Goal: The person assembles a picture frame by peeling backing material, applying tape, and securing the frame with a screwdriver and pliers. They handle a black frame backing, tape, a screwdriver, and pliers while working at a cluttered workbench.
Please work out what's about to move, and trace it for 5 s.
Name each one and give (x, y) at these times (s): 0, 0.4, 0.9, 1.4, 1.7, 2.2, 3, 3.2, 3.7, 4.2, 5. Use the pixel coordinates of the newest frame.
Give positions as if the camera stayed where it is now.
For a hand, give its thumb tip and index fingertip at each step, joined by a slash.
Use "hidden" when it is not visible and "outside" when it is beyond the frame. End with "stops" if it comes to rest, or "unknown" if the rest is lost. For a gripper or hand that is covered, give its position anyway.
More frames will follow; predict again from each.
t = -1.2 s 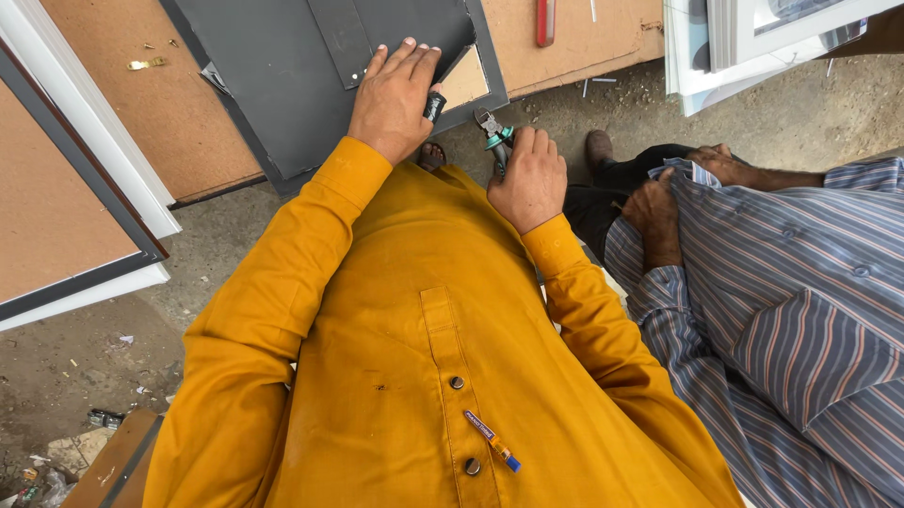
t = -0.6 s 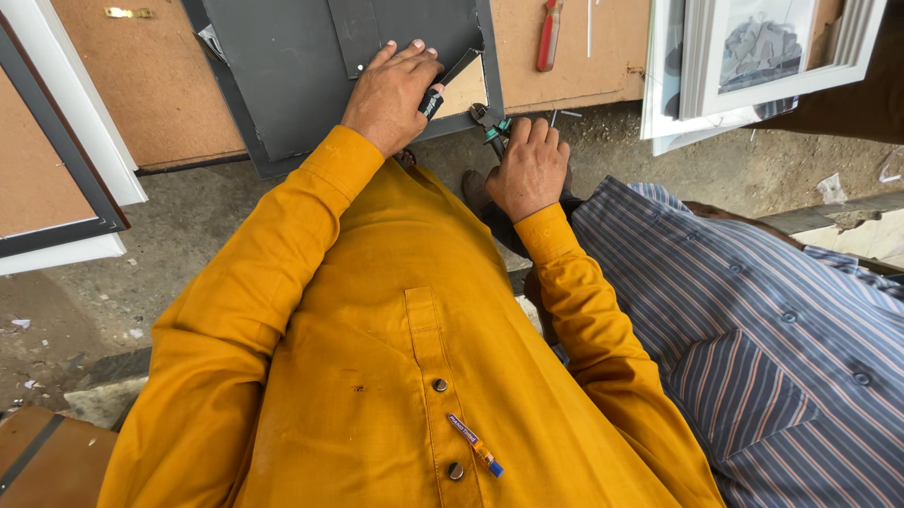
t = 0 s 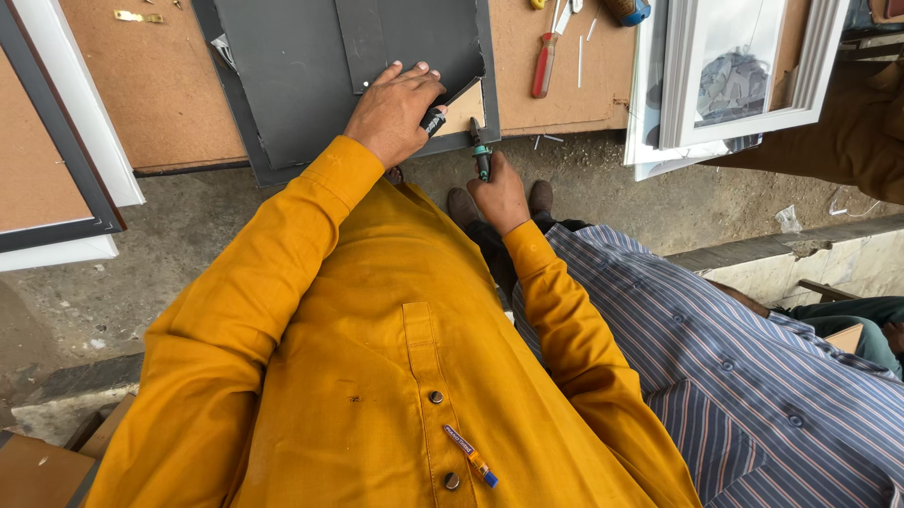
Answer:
pliers with teal and black handles: (480, 150) (487, 146) (447, 191) (449, 168) (447, 162) (436, 185) (393, 185) (385, 176) (396, 179) (336, 192) (333, 190)
black-handled screwdriver: (434, 121) (435, 121) (436, 124) (438, 121) (437, 122) (433, 122) (334, 149) (336, 146) (346, 144) (342, 134) (340, 133)
black frame backing sheet with stand: (346, 68) (349, 54) (350, 61) (356, 72) (358, 72) (357, 73) (373, 90) (371, 88) (375, 92) (368, 91) (367, 83)
left hand: (435, 112)/(439, 91) (440, 112)/(441, 90) (434, 116)/(442, 93) (447, 111)/(444, 93) (445, 112)/(443, 93) (441, 116)/(440, 90) (335, 143)/(334, 107) (340, 138)/(333, 115) (347, 141)/(337, 115) (330, 124)/(323, 114) (341, 131)/(326, 116)
right hand: (474, 176)/(484, 161) (494, 174)/(507, 156) (466, 210)/(472, 180) (459, 194)/(473, 163) (449, 188)/(473, 168) (451, 211)/(456, 184) (412, 210)/(417, 186) (398, 205)/(410, 183) (387, 210)/(391, 199) (352, 224)/(363, 195) (319, 210)/(346, 199)

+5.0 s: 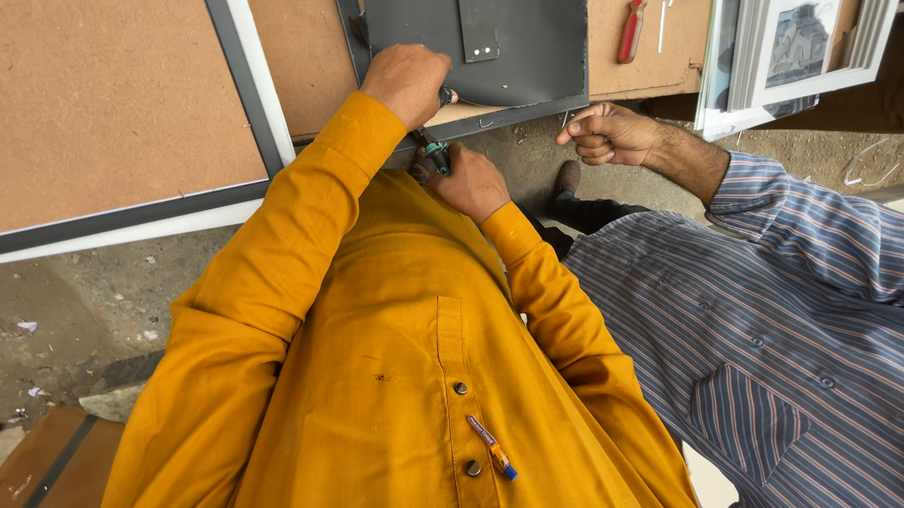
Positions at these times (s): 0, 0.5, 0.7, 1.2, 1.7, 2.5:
pliers with teal and black handles: (436, 151) (546, 209) (563, 218) (477, 193) (551, 186) (554, 170)
black-handled screwdriver: (446, 96) (445, 128) (445, 142) (394, 204) (422, 208) (445, 70)
black frame backing sheet with stand: (477, 45) (473, 12) (484, 26) stops
left hand: (448, 93)/(434, 79) (446, 112)/(443, 77) (453, 139)/(456, 98) (408, 201)/(421, 183) (421, 205)/(432, 188) (445, 55)/(417, 5)
right hand: (425, 170)/(447, 160) (552, 225)/(534, 198) (545, 243)/(532, 213) (456, 216)/(457, 201) (528, 202)/(529, 181) (546, 154)/(549, 151)

